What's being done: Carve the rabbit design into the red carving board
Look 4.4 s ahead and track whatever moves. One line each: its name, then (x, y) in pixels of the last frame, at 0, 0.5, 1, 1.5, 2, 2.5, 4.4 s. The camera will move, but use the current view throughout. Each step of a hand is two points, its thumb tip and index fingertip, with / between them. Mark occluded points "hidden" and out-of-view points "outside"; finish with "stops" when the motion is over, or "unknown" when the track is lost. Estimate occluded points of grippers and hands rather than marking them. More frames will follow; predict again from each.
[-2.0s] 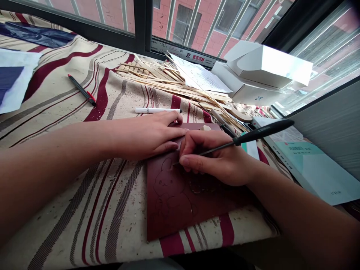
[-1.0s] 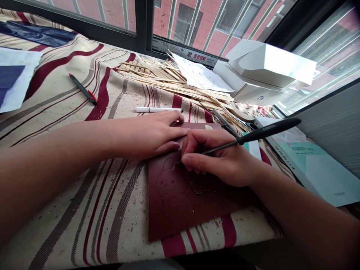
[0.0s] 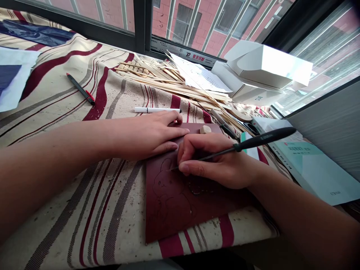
black-handled needle file: (242, 146) (244, 143) (245, 145) (240, 146) (262, 113) (228, 129) (228, 129)
left hand: (179, 147)/(184, 139) (179, 146)/(183, 140) (179, 148)/(185, 139) (181, 148)/(187, 138) (175, 163)/(185, 133) (165, 166)/(179, 134) unknown
right hand: (177, 167)/(189, 169) (177, 165)/(189, 168) (178, 167)/(189, 170) (174, 169)/(185, 172) (223, 108)/(227, 108) (225, 115)/(222, 112) unknown

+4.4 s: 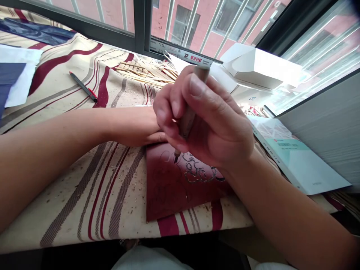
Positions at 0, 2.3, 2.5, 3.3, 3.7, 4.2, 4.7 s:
wooden-handled carving knife: hidden (152, 127) (117, 129) (191, 118) (187, 108) (190, 113) (185, 109)
red carving board with rabbit design: (183, 173) (183, 173) (183, 173) (183, 173) (183, 173) (184, 163) (178, 156)

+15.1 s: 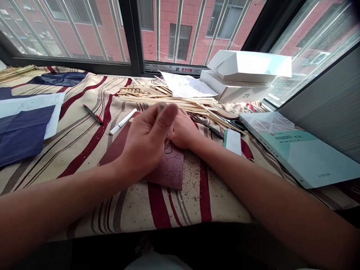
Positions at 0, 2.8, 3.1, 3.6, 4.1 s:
wooden-handled carving knife: hidden hidden (182, 150) (152, 149) (163, 122)
left hand: (192, 102)/(163, 133) (198, 103)/(167, 133) (203, 154)/(164, 160) (180, 134)/(166, 152) (157, 153)/(169, 144)
right hand: (163, 125)/(162, 124) (164, 125)/(161, 124) (167, 124)/(164, 124) (152, 114)/(148, 130) (169, 87)/(171, 110)

